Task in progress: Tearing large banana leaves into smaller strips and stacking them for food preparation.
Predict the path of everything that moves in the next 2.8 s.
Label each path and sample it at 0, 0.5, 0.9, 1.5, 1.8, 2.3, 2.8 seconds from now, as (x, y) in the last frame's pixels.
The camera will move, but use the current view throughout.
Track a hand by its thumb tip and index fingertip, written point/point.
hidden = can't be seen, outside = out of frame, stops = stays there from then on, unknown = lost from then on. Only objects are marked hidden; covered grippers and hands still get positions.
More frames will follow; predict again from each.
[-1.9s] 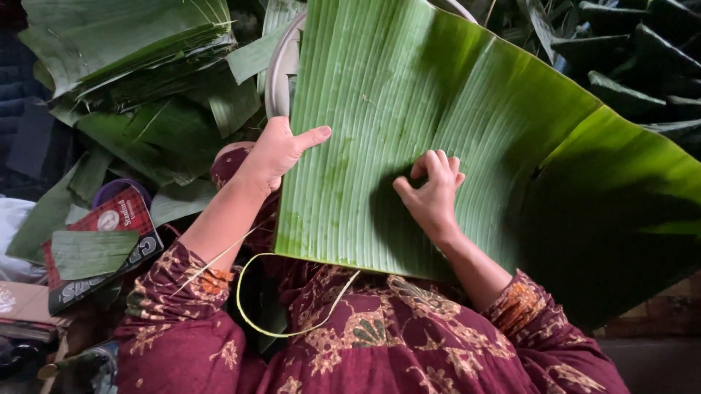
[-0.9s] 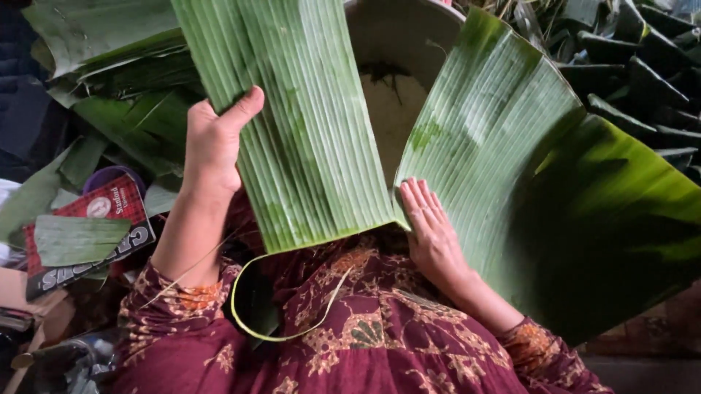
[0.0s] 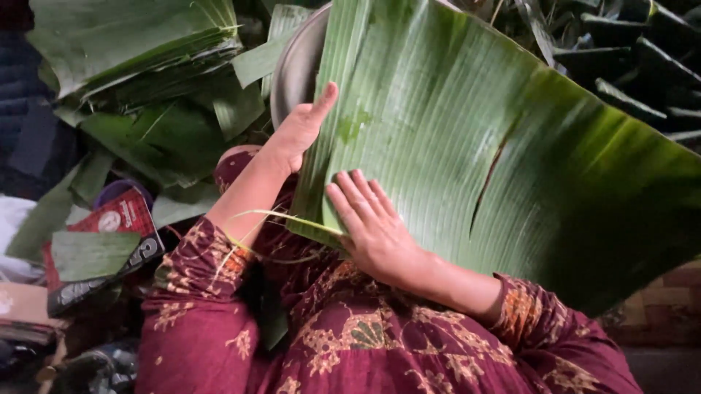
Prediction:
large banana leaf: (504, 164) (508, 152) (507, 151) (573, 150) (558, 163) (570, 137) (464, 130)
stack of banana leaf strips: (334, 98) (326, 137) (318, 158) (335, 116) (310, 115) (334, 116) (304, 88)
left hand: (335, 100)/(336, 120) (357, 120)/(349, 117) (358, 119)/(351, 121) (314, 91)/(309, 100) (274, 89)/(275, 88) (321, 107)/(299, 121) (336, 119)/(318, 138)
right hand: (338, 235)/(327, 184) (372, 199)/(377, 183) (419, 169)/(436, 166) (421, 209)/(427, 157) (424, 214)/(423, 183) (424, 230)/(423, 192) (316, 249)/(302, 200)

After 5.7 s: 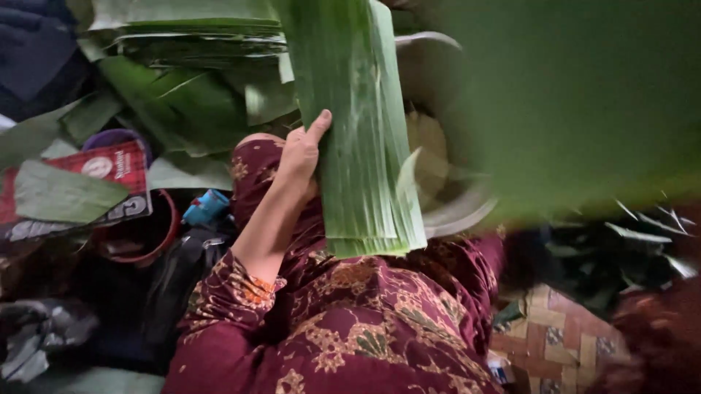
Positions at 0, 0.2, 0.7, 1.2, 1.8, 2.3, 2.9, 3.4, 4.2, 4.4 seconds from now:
stack of banana leaf strips: (356, 126) hidden hidden hidden hidden (159, 149) (70, 149) (220, 118) (229, 151) (242, 166)
large banana leaf: (580, 109) (458, 146) (414, 162) (426, 166) (420, 153) (471, 149) (466, 146) (431, 155) (428, 154) (464, 141)
left hand: (324, 114)/(329, 136) (296, 133)/(301, 145) (203, 129)/(229, 152) (262, 169)/(251, 176) (260, 171)/(247, 176) (154, 179)/(148, 176) (13, 172)/(26, 165) (233, 154)/(244, 166) (248, 167)/(237, 189) (224, 162)/(210, 185)
right hand: (596, 204)/(613, 146) (431, 224)/(416, 191) (330, 272)/(305, 250) (332, 195)/(338, 190) (333, 192)/(342, 188) (326, 246)/(321, 191) (358, 228)/(344, 200) (287, 270)/(256, 241) (343, 166)/(330, 156) (343, 160)/(328, 149)

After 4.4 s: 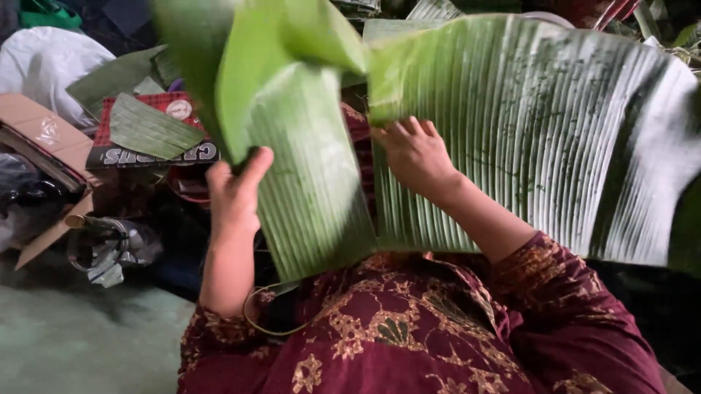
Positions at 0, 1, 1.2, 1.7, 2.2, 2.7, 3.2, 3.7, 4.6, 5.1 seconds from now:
stack of banana leaf strips: (290, 142) (125, 115) (274, 122) (282, 98) (284, 114) (285, 110) (252, 112) (163, 97) (315, 137) (322, 140)
large banana leaf: (531, 142) (503, 158) (481, 158) (457, 163) (450, 168) (450, 169) (511, 173) (501, 175) (386, 153) (388, 157)
left hand: (274, 136)/(258, 157) (71, 137)/(88, 119) (261, 116)/(254, 132) (295, 120)/(302, 142) (316, 151)/(307, 151) (315, 151)/(306, 155) (258, 132)/(238, 146) (140, 114)/(141, 107) (308, 149)/(300, 150) (299, 164)/(301, 161)
right hand: (392, 146)/(377, 133) (428, 216)/(414, 193) (423, 236)/(387, 203) (328, 259)/(310, 225) (396, 180)/(402, 177) (394, 180)/(406, 177) (398, 195)/(391, 171) (417, 240)/(413, 210) (327, 240)/(305, 215) (384, 68)/(380, 29)

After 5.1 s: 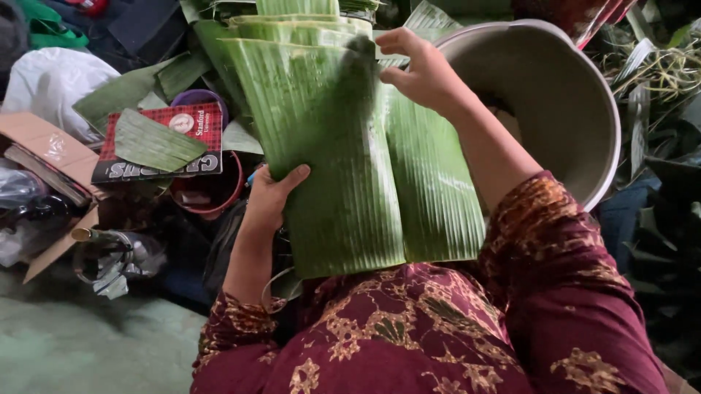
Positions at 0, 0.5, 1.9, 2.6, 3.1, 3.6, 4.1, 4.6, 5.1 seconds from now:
stack of banana leaf strips: (323, 148) (323, 150) (145, 121) (315, 136) (229, 136) (204, 131) (136, 132) (276, 122) (219, 109)
large banana leaf: (389, 164) (399, 166) (429, 170) (494, 246) (467, 197) (421, 164) (474, 139) hidden hidden
left hand: (301, 172)/(302, 169) (299, 168)/(297, 165) (135, 129)/(146, 131) (311, 142)/(301, 145) (240, 137)/(221, 144) (216, 141)/(203, 145) (91, 161)/(94, 136) (248, 124)/(283, 120) (207, 104)/(212, 107)
right hand: (383, 77)/(379, 40) (390, 68)/(388, 52) (444, 222)/(427, 200) (318, 266)/(297, 256) (379, 220)/(374, 173) (379, 214)/(363, 184) (551, 186)/(540, 171) (338, 216)/(317, 208) (404, 172)/(391, 188)

